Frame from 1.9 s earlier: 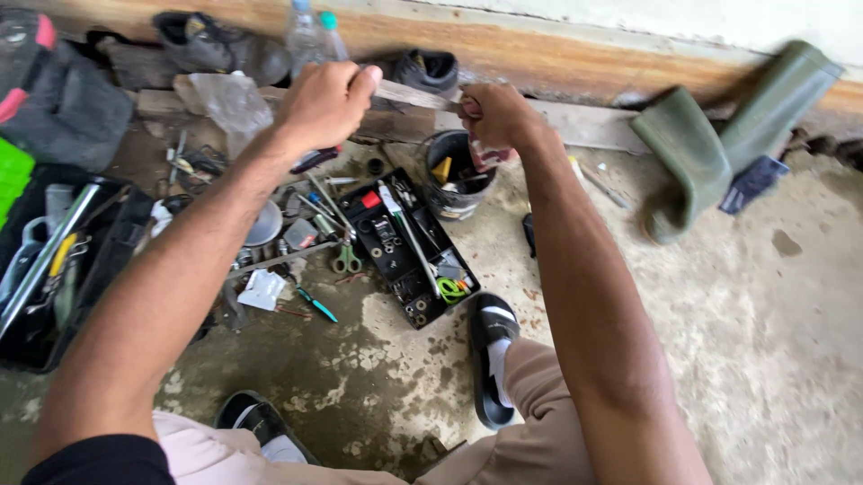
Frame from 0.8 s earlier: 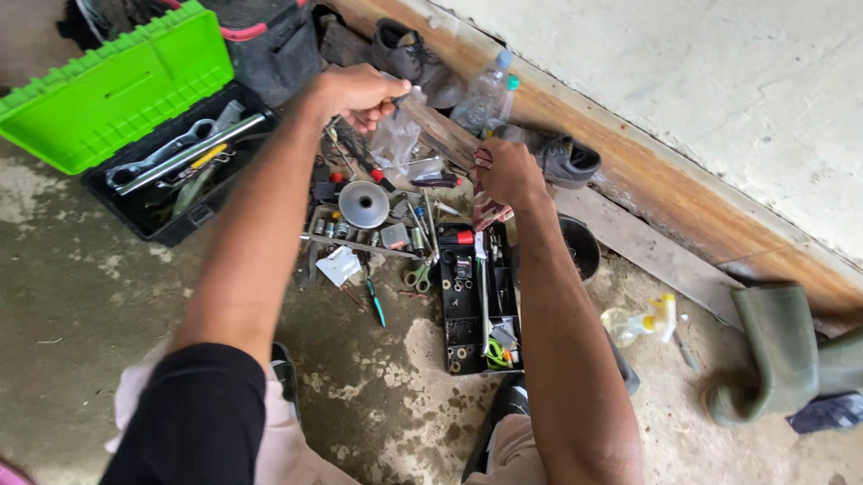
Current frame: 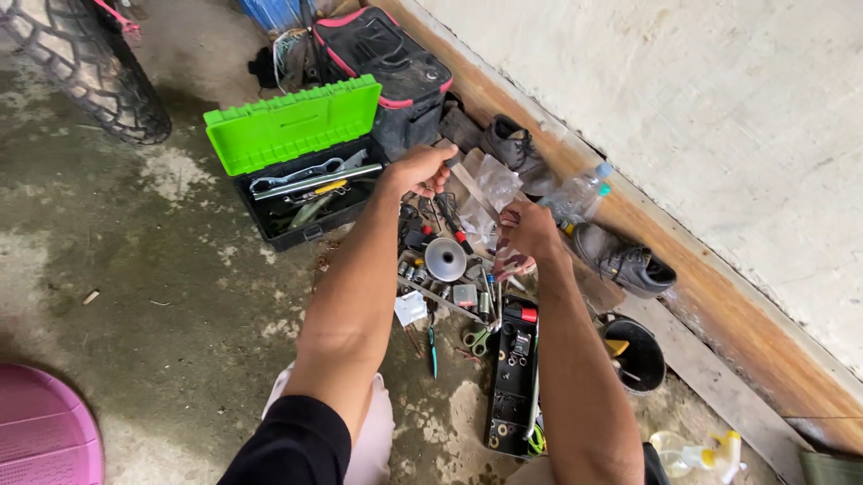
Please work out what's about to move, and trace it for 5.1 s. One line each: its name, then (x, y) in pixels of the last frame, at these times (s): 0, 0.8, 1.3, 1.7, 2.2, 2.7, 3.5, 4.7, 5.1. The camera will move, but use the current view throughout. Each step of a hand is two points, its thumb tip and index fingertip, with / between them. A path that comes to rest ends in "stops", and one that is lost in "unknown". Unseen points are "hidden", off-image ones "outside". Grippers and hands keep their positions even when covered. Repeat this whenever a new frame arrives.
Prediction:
flat rusty metal bar: (473, 187) (441, 185) (445, 159) (457, 157) (456, 152) (458, 161) (541, 205) (573, 223) (603, 281)
pink camouflage rag: (511, 257) (485, 227) (497, 164) (501, 166) (486, 151) (473, 166) (556, 260) (575, 291) (638, 304)
left hand: (456, 146)/(447, 174) (412, 161)/(408, 181) (403, 142)/(396, 158) (400, 142)/(402, 161) (452, 149)/(444, 157) (458, 166)/(457, 172) (517, 166)/(529, 180) (580, 175)/(584, 197) (656, 255)/(638, 267)
right hand: (499, 228)/(499, 215) (476, 204)/(480, 187) (501, 157)/(513, 144) (516, 154)/(533, 145) (489, 142)/(497, 127) (465, 162)/(473, 145) (550, 234)/(558, 226) (575, 264)/(572, 258) (632, 269)/(641, 257)

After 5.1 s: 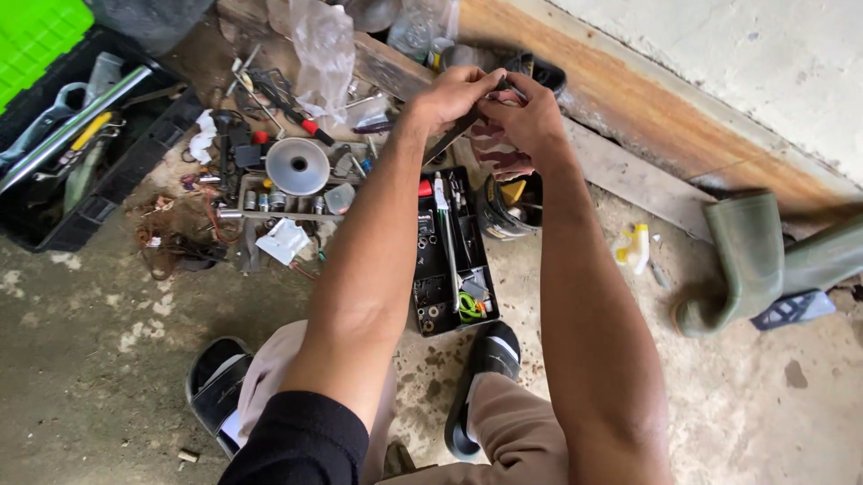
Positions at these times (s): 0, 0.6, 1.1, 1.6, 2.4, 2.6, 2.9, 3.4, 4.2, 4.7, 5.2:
flat rusty metal bar: (454, 132) (514, 166) (532, 174) (539, 182) (550, 194) stops
pink camouflage rag: (500, 145) (533, 180) (548, 200) (529, 185) (381, 153) (390, 157) (383, 160) (317, 172) (241, 218) (201, 222) (246, 224)
left hand: (506, 70)/(494, 93) (503, 111)/(489, 123) (509, 119)/(495, 129) (413, 87)/(406, 104) (122, 107)/(114, 132) (97, 126)/(87, 144) (116, 143)/(100, 158) (184, 137)/(177, 156) (156, 196)/(165, 195) (154, 183)/(158, 176) (154, 184)/(162, 182)
right hand: (480, 104)/(490, 79) (547, 134)/(549, 130) (556, 165)/(558, 173) (522, 155)/(530, 159) (343, 134)/(351, 132) (355, 139)/(358, 139) (350, 147)/(356, 145) (287, 162)/(292, 161) (246, 227)/(234, 213) (211, 223)/(185, 217) (244, 220)/(230, 204)

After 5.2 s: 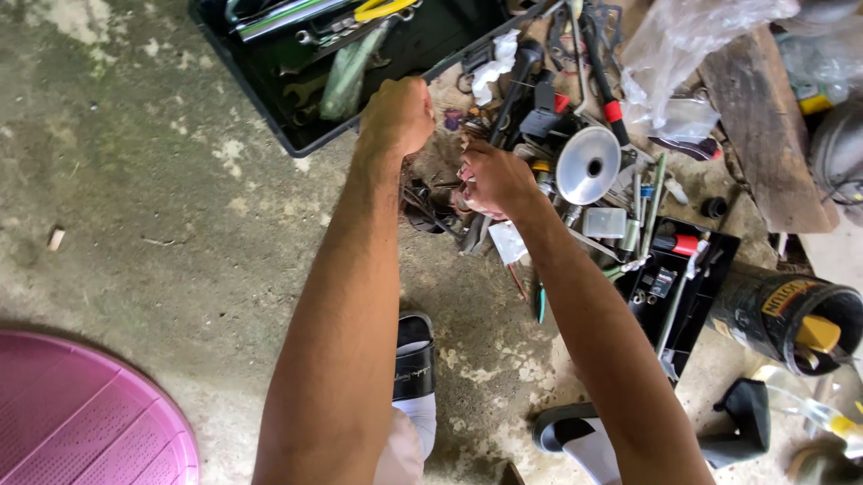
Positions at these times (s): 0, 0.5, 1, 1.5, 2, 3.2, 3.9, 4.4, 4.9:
pink camouflage rag: (471, 193) (517, 190) (524, 169) (526, 182) (548, 197) (627, 222) (595, 223) (577, 254) (650, 330)
crumpled white tissue: (494, 66) (494, 66) (494, 66) (533, 71) (547, 82) (617, 147) (619, 163) (613, 196) (709, 263)
left hand: (420, 117)/(428, 117) (495, 122)/(495, 114) (498, 124)/(496, 111) (526, 113)/(518, 115) (528, 83)/(531, 67) (611, 142)/(605, 131) (607, 178)/(596, 162) (605, 207)/(577, 196) (674, 252)/(672, 229)
right hand: (473, 188)/(462, 159) (518, 160)/(516, 120) (526, 135)/(522, 104) (527, 155)/(524, 121) (538, 166)/(532, 142) (644, 179)/(656, 146) (606, 184)/(615, 155) (581, 212)/(586, 199) (684, 279)/(666, 267)

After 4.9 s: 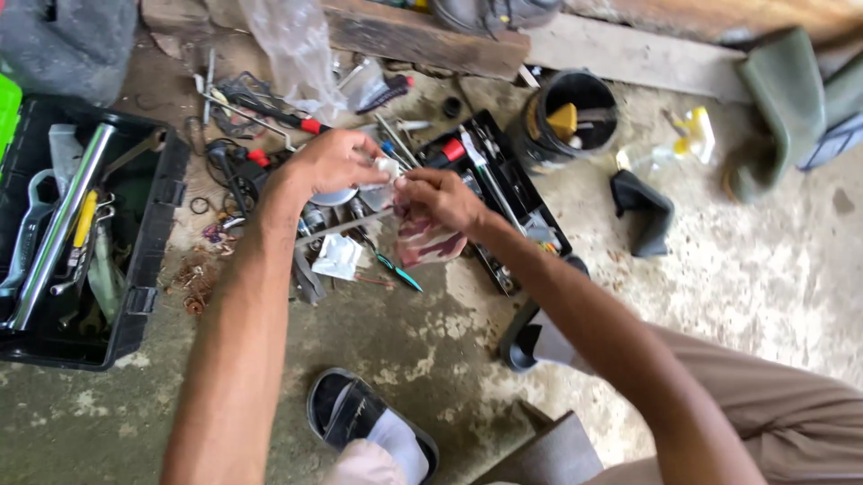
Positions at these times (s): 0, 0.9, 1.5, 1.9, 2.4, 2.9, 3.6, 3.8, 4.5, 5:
pink camouflage rag: (426, 236) (637, 228) (642, 226) (635, 211) (539, 213) (447, 230) hidden hidden (326, 239) (371, 233)
crumpled white tissue: (387, 168) (580, 211) (587, 221) stops
left hand: (385, 176)/(381, 161) (504, 214)/(501, 209) (516, 218)/(513, 215) (484, 204)/(478, 202) (343, 220)/(339, 215) (278, 246)/(287, 233) (258, 260)/(260, 248) (260, 256)/(263, 247) (293, 235)/(291, 217) (302, 215)/(294, 210)
right hand: (398, 188)/(392, 190) (595, 217)/(589, 213) (609, 208)/(611, 204) (619, 203)/(618, 196) (495, 205)/(487, 198) (428, 221)/(408, 229) (340, 245)/(326, 240) (333, 243)/(330, 236) (301, 217)/(297, 213) (350, 230)/(351, 234)

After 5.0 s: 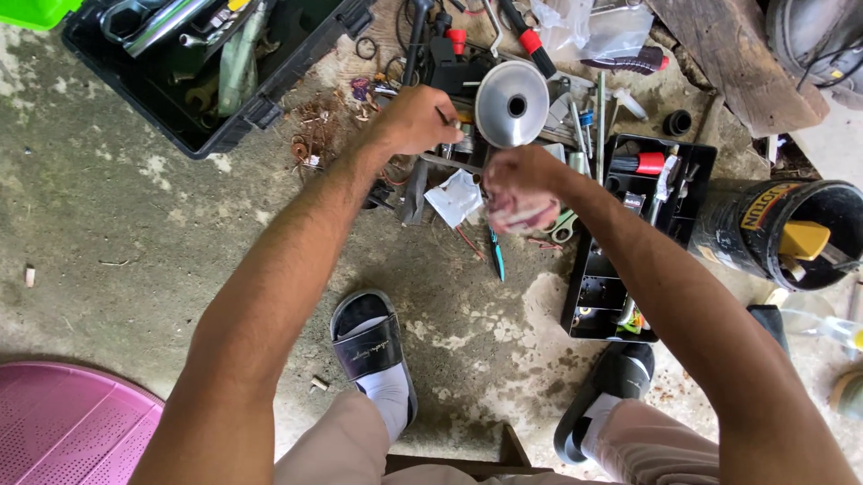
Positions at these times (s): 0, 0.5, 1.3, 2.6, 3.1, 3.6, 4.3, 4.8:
pink camouflage rag: (520, 210) (543, 210) (533, 239) stops
teal and black toothbrush: (496, 252) (496, 252) (493, 228) (640, 126) (752, 165) (806, 244) (856, 302) (851, 329)
small chrome socket: (454, 127) (466, 138) (463, 130) (541, 71) (589, 101) (645, 135) (648, 132) (687, 158)
left hand: (462, 137)/(455, 123) (461, 152)/(476, 129) (454, 137)/(469, 121) (537, 92)/(552, 55) (670, 121)/(649, 55) (656, 151)/(664, 91) (659, 147)/(638, 111) (700, 179)/(680, 126)
right hand: (490, 182)/(487, 185) (478, 226)/(503, 219) (485, 210)/(491, 214) (648, 130)/(655, 108) (718, 168)/(724, 146) (748, 223)/(764, 201) (811, 276)/(813, 244) (797, 297)/(796, 269)

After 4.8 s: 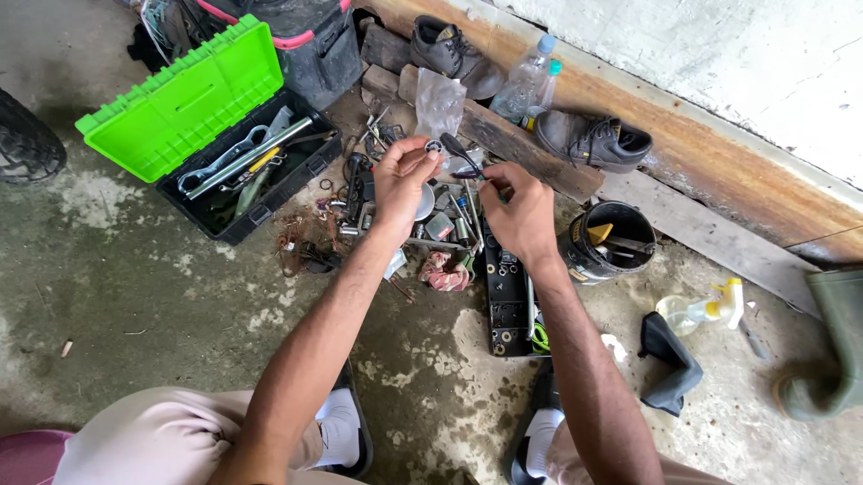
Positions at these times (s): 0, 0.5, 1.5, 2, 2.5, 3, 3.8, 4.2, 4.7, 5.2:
teal and black toothbrush: (476, 167) (479, 173) (483, 174) (484, 182) (485, 172) (485, 177) (485, 178) (484, 178) (484, 183) (479, 183)
right hand: (486, 182)/(483, 173) (493, 189)/(490, 179) (491, 190)/(490, 180) (497, 197)/(494, 187) (498, 187)/(495, 176) (500, 193)/(496, 180) (501, 194)/(497, 181) (500, 194)/(497, 182) (501, 197)/(496, 187) (494, 201)/(488, 195)

